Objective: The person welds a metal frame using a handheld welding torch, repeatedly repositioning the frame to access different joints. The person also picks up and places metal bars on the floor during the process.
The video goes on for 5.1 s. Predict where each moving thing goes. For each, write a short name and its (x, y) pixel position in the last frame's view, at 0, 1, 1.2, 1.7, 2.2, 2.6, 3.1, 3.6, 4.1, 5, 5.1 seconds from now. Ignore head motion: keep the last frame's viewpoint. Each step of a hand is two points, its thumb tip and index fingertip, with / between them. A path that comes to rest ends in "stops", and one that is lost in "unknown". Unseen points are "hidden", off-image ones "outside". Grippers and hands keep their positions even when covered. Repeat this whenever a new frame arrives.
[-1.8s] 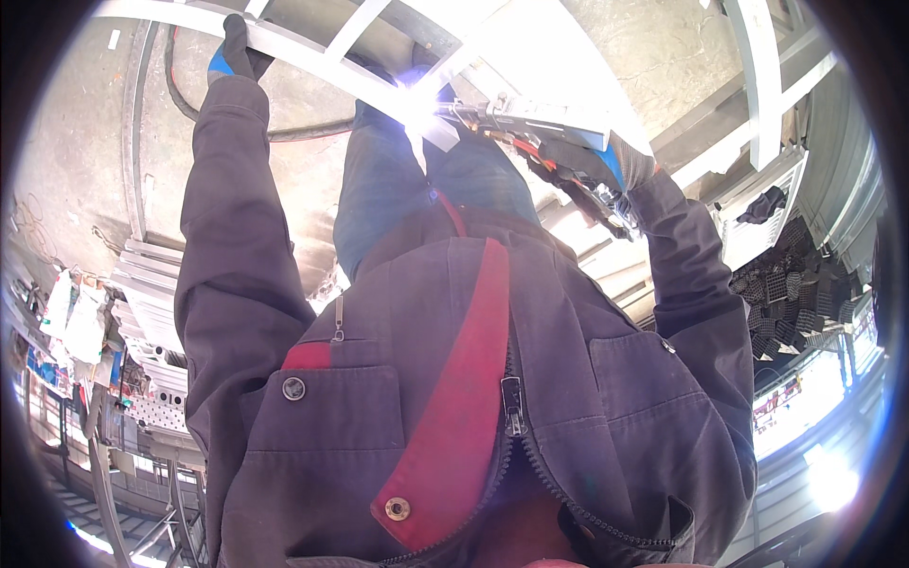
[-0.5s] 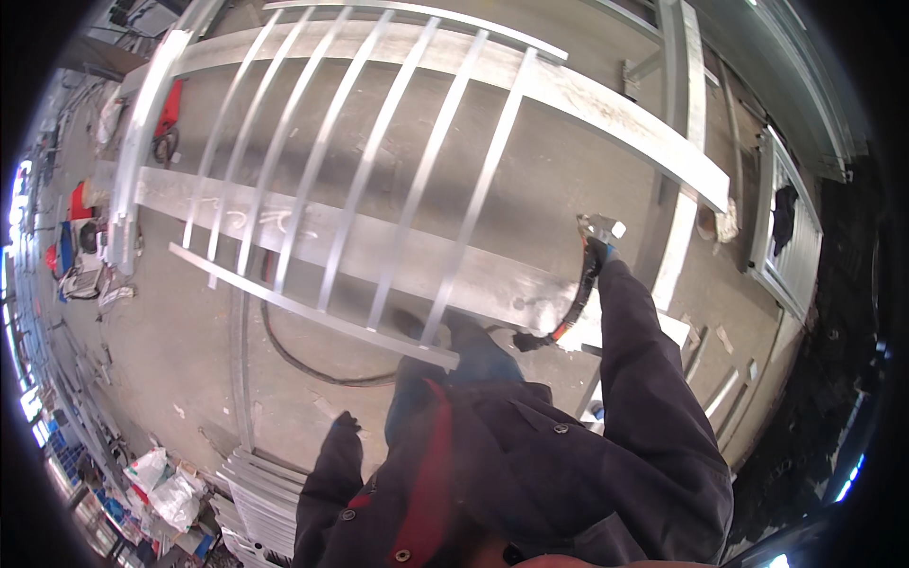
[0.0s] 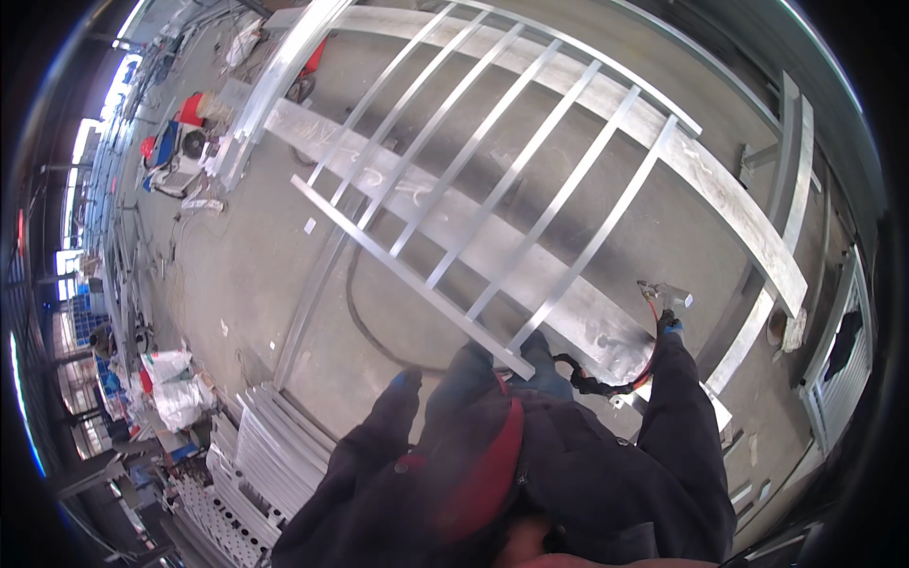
silver metal railing frame: (469, 153) (492, 139) (487, 138) (478, 138) (467, 135) (458, 156) (479, 138) (475, 152) stops
handheld welding torch: (665, 297) (669, 327) stops
left hand: (418, 368)/(418, 367) (361, 189)/(350, 180) (360, 185)/(349, 172) (358, 178)/(353, 181) (343, 168)/(332, 156) (362, 238)/(360, 234) (414, 443)/(409, 433) (445, 466)/(439, 454) (432, 451)/(433, 447) (473, 478)/(477, 475) (473, 479)/(478, 475)
right hand: (659, 314)/(661, 318) (580, 271)/(597, 282) (587, 271)/(600, 280) (586, 269)/(595, 276) (560, 255)/(565, 261) (581, 257)/(578, 261) (597, 223)/(590, 235) (562, 256)/(561, 267) (478, 290)/(483, 297) (340, 342)/(345, 341) (327, 362)/(332, 362)

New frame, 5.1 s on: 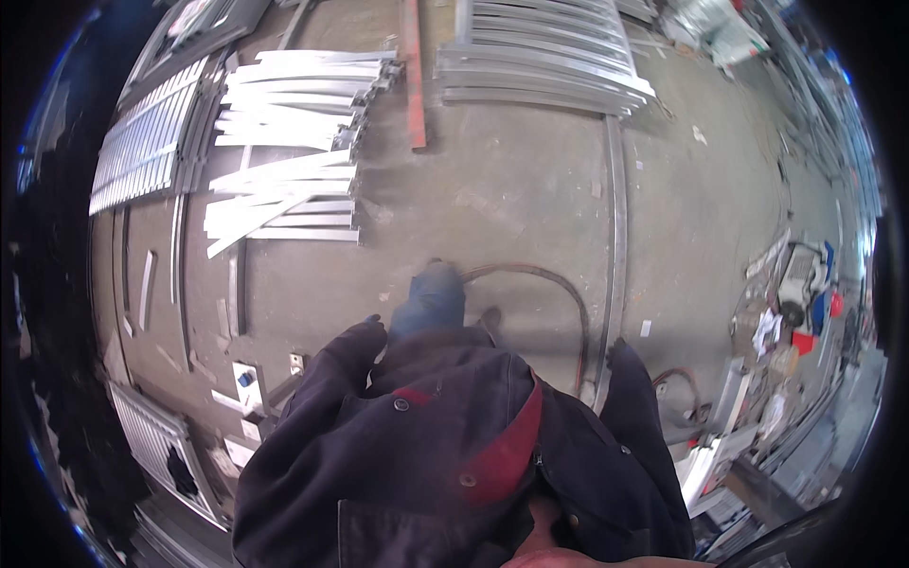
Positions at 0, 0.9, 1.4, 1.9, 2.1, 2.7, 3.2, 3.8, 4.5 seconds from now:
square metal post with base plate: (281, 169) (281, 169) (281, 169) (289, 164) (258, 162) (222, 257) (232, 305) (284, 416) (251, 340)
left hand: (382, 334)/(381, 334) (323, 281)/(325, 285) (427, 292)/(438, 296) (448, 275)/(461, 280) (433, 285)/(444, 294) (226, 249)/(235, 232) (219, 284)/(213, 287) (307, 354)/(309, 355) (397, 348)/(400, 370)
right hand: (601, 325)/(596, 323) (450, 177)/(464, 174) (350, 157)/(357, 145) (339, 157)/(344, 154) (320, 150)/(331, 145) (314, 129)/(301, 126) (279, 173)/(266, 177) (262, 209)/(252, 215) (202, 346)/(219, 362)

